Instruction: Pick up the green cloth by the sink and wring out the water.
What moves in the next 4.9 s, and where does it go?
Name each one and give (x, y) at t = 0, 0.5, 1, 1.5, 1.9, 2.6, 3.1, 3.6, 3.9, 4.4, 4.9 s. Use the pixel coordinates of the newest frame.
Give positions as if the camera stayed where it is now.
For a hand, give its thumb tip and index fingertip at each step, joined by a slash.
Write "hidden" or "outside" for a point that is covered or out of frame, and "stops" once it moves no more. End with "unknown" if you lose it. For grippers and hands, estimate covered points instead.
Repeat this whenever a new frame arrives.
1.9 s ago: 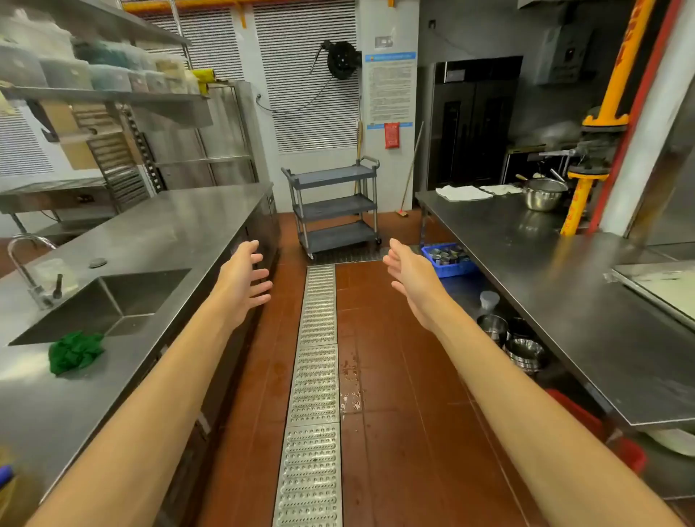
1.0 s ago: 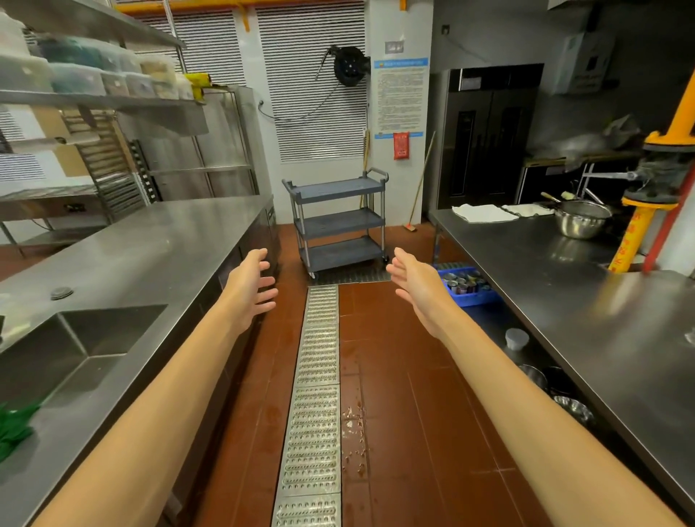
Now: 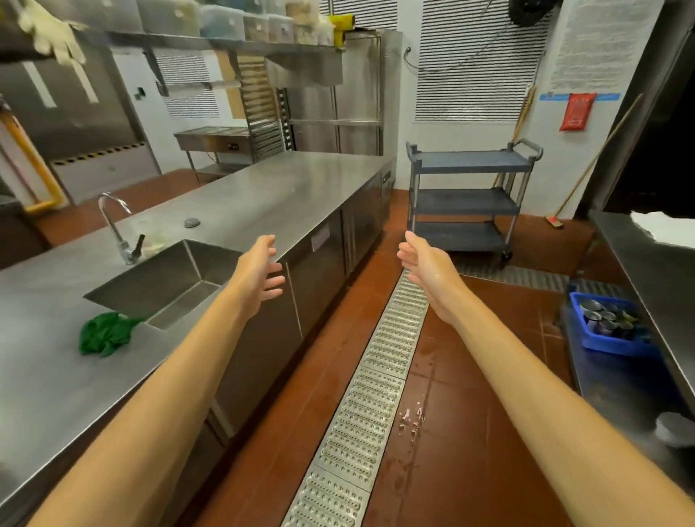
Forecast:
green cloth: (108, 332) (108, 332) (108, 332) (108, 332) (108, 332) (108, 332) (110, 330) (113, 335) (107, 322) (88, 254) (118, 212)
left hand: (273, 240)/(280, 253) (200, 225)/(210, 238) (117, 238)/(129, 251) (65, 258)/(78, 271) (57, 254)/(67, 269) (52, 290)/(67, 301) (85, 310)/(96, 315) (85, 317)/(92, 328) (86, 313)/(88, 315) (113, 287)/(100, 282) (101, 228)/(100, 217)
right hand: (407, 236)/(400, 244) (308, 210)/(302, 221) (220, 211)/(224, 221) (140, 219)/(145, 232) (113, 228)/(117, 241) (88, 267)/(98, 278) (100, 305)/(110, 313) (107, 331)/(115, 323) (100, 297)/(101, 292) (61, 211)/(59, 208) (118, 180)/(114, 173)

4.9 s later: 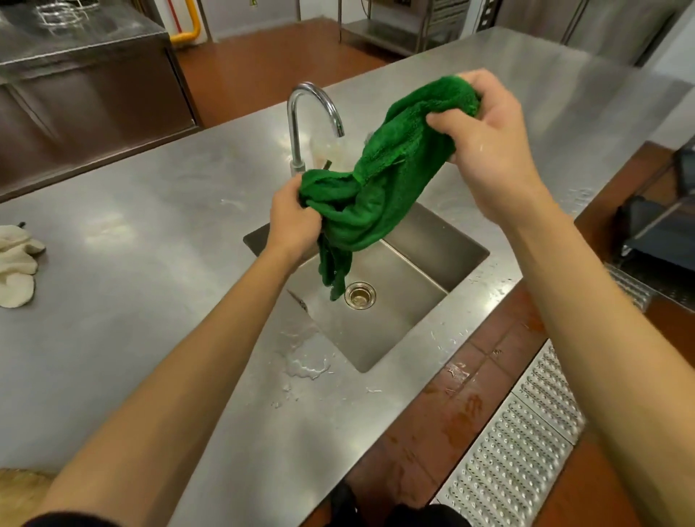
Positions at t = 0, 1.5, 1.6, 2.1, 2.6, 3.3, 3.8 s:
green cloth: (375, 185) (383, 193) (386, 185) (399, 161) (390, 170) (388, 179) (393, 185)
left hand: (325, 204)/(332, 182) (353, 158)/(379, 127) (354, 150)/(381, 120) (373, 136)/(393, 111) (368, 153)/(391, 122) (416, 208)/(365, 167) (402, 202)/(392, 185)
right hand: (431, 121)/(435, 102) (397, 221)/(393, 219) (413, 209)/(404, 217) (403, 180)/(407, 161) (376, 192)/(379, 183) (388, 180)/(377, 166) (394, 177)/(388, 165)

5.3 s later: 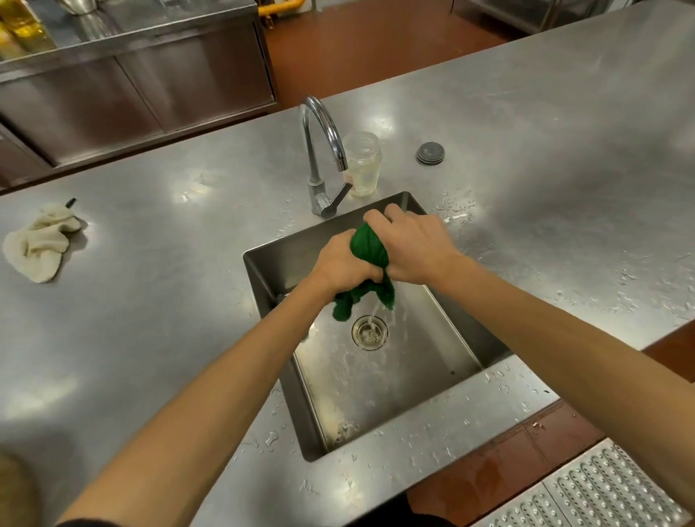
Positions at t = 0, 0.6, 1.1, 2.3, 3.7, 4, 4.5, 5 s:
green cloth: (367, 264) (344, 259) (356, 247) (360, 241) (358, 253) (345, 272) (357, 250) (357, 243)
left hand: (380, 278)/(369, 251) (341, 226)/(365, 238) (350, 233)/(347, 232) (355, 232)/(357, 231) (357, 230)/(324, 248) (354, 221)/(366, 252) (354, 232)/(349, 235) (351, 232)/(354, 217)
right hand: (382, 268)/(375, 222) (374, 270)/(352, 230) (356, 280)/(370, 268) (390, 264)/(389, 215) (370, 267)/(379, 251) (375, 285)/(357, 250) (391, 264)/(382, 223) (358, 291)/(370, 285)

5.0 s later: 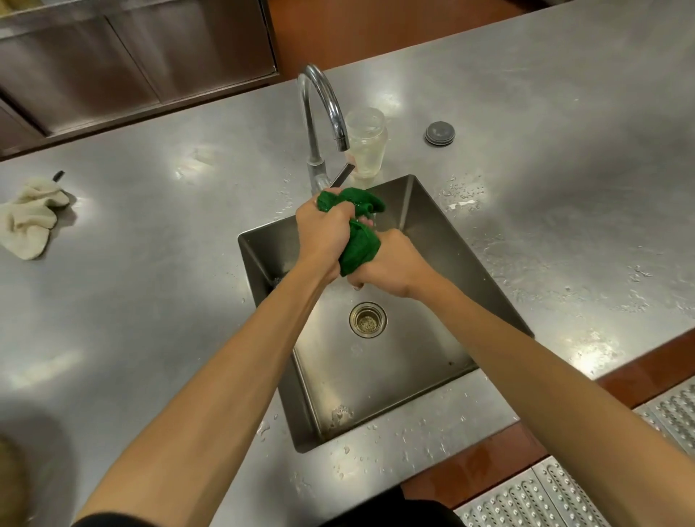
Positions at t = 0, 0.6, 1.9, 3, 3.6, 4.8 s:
green cloth: (356, 231) (350, 251) (353, 259) (363, 254) (350, 268) outside
left hand: (350, 220)/(353, 202) (350, 231)/(354, 219) (341, 245)/(352, 223) (370, 231)/(373, 218) (335, 233)/(330, 223) outside/(636, 511)
right hand: (356, 283)/(368, 278) (359, 306)/(372, 280) (347, 299)/(354, 291) (359, 291)/(337, 295) (359, 284)/(357, 264) outside

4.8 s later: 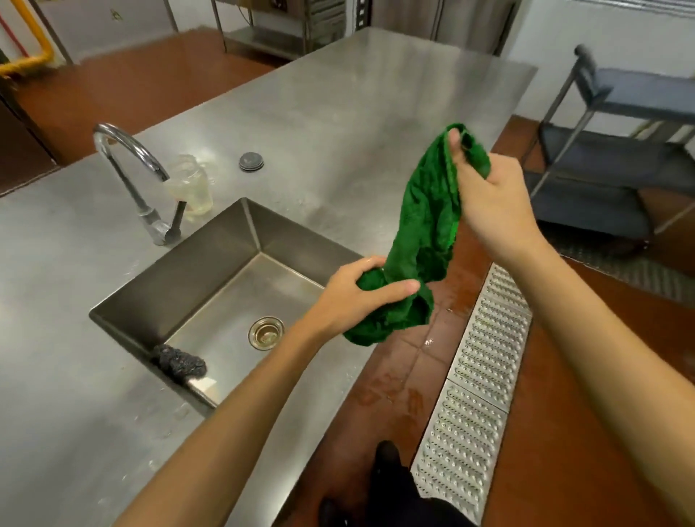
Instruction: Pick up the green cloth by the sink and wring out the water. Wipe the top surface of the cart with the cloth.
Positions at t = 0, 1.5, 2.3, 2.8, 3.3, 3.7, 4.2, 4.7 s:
green cloth: (421, 239) outside outside (685, 138) outside outside outside outside
left hand: (414, 284)/(406, 274) (685, 191)/(657, 188) (688, 130)/(679, 112) (686, 110)/outside outside outside outside outside
right hand: (448, 129)/(475, 181) outside outside outside outside outside outside outside

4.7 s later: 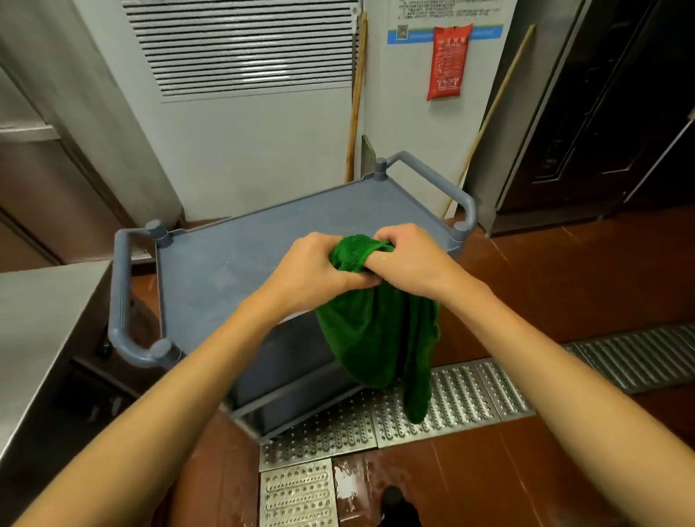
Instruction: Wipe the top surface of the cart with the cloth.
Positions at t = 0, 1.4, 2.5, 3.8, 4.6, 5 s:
green cloth: (378, 315) (281, 221) (295, 286) (291, 279) (288, 289) (290, 291)
left hand: (379, 281)/(365, 274) (184, 208)/(190, 215) (282, 304)/(274, 301) (278, 273)/(261, 264) (158, 288)/(153, 274) (154, 283)/(162, 277)
right hand: (361, 257)/(380, 268) (340, 195)/(348, 209) (318, 283)/(327, 278) (299, 267)/(308, 254) (305, 264)/(326, 248) (304, 266)/(320, 253)

